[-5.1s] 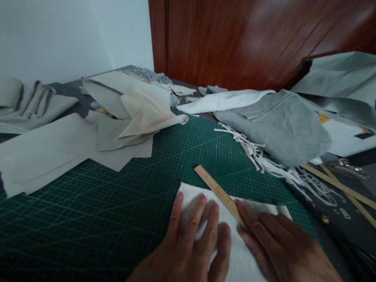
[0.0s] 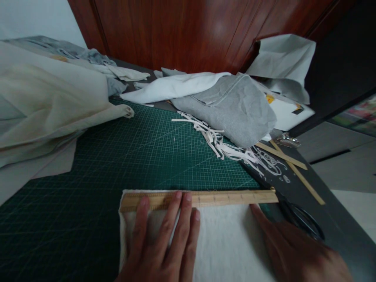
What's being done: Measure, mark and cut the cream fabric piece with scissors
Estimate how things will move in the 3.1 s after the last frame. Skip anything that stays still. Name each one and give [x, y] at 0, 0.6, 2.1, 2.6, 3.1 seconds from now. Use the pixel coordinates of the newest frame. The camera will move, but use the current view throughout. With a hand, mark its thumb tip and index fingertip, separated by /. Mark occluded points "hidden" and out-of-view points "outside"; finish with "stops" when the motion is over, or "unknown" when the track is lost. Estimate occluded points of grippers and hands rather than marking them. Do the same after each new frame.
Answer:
left hand: [195, 262]/[198, 218] [199, 271]/[199, 218] unknown
right hand: [272, 238]/[252, 209] [279, 236]/[258, 210] [274, 224]/[259, 199] [271, 237]/[257, 219] [275, 232]/[258, 205]

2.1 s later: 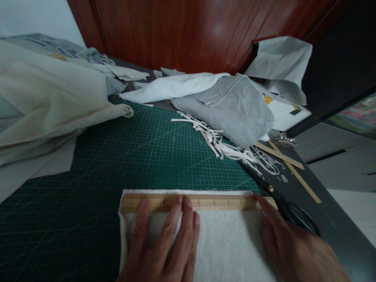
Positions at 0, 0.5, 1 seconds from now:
right hand: [272, 221]/[257, 197] [268, 234]/[255, 217] [272, 230]/[256, 203]

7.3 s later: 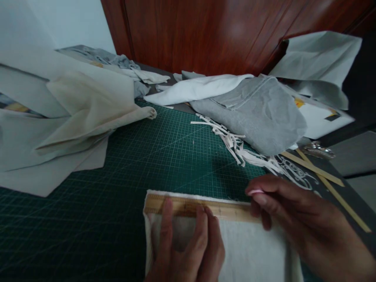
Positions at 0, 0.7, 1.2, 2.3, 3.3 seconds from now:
wooden ruler: [217, 210] [207, 213] [163, 207] hidden [207, 210]
pink tailor's chalk: [256, 192] [161, 190] [153, 194] [175, 196] [197, 200]
left hand: [211, 253]/[215, 226] [209, 245]/[215, 232] [206, 247]/[217, 235] unknown
right hand: [255, 194]/[249, 196] [162, 189]/[154, 197] [164, 192]/[155, 204] [188, 197]/[174, 216] [209, 203]/[203, 220]

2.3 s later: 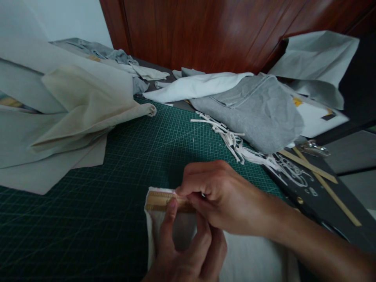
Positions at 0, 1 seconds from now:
pink tailor's chalk: [177, 193] [198, 196]
right hand: [190, 194]/[176, 212] [210, 200]/[204, 216]

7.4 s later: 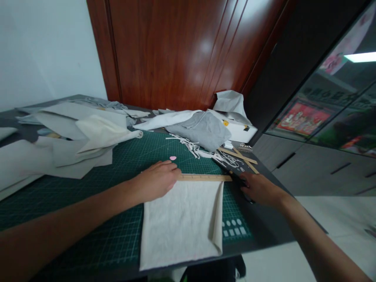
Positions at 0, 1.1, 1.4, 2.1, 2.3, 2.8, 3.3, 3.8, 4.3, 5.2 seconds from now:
cream fabric piece: [183, 219] [183, 201] [170, 202] [196, 157] [188, 164] [174, 148] [174, 167] [174, 167] [170, 166] [165, 173]
wooden ruler: [191, 178] [137, 159] stops
black scissors: [236, 179] [239, 179] [248, 175] [218, 145] [205, 133] [197, 141] [189, 142] [186, 144] [186, 145] [182, 148]
left hand: [174, 179]/[176, 181] [176, 188]/[170, 180] [187, 193]/[182, 184] [195, 165]/[191, 161] [190, 156]/[191, 160] [176, 150]/[169, 159] [178, 162]/[176, 153] [178, 156]/[178, 154] [175, 162]/[175, 146] [182, 151]/[179, 154]
right hand: [244, 187]/[239, 181] [245, 194]/[237, 178] [246, 188]/[243, 183] [197, 151]/[208, 150] [189, 146]/[196, 140] [176, 160]/[194, 149] [181, 162]/[191, 150] [172, 167]/[191, 149] [179, 164]/[190, 150] [168, 173]/[184, 156]

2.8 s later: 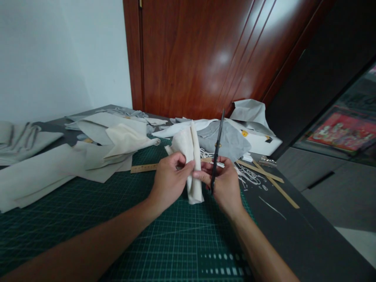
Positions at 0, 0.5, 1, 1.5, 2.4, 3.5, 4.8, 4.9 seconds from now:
cream fabric piece: [190, 158] [190, 178] [189, 178] [186, 176] [181, 183] [179, 180] stops
black scissors: [216, 153] [208, 154] [204, 156] [204, 157] [200, 159] [210, 162] [215, 160] [214, 160]
left hand: [194, 162]/[186, 170] [195, 174]/[193, 164] [196, 168]/[196, 166] [192, 175]/[193, 157] [201, 164]/[197, 166] [195, 179]/[195, 172] [194, 173]/[195, 166] [195, 174]/[198, 168]
right hand: [194, 172]/[213, 161] [198, 174]/[208, 162] [189, 179]/[209, 161] [196, 177]/[208, 162] [185, 186]/[201, 168] [195, 178]/[204, 169] [194, 177]/[208, 164] [195, 176]/[207, 164]

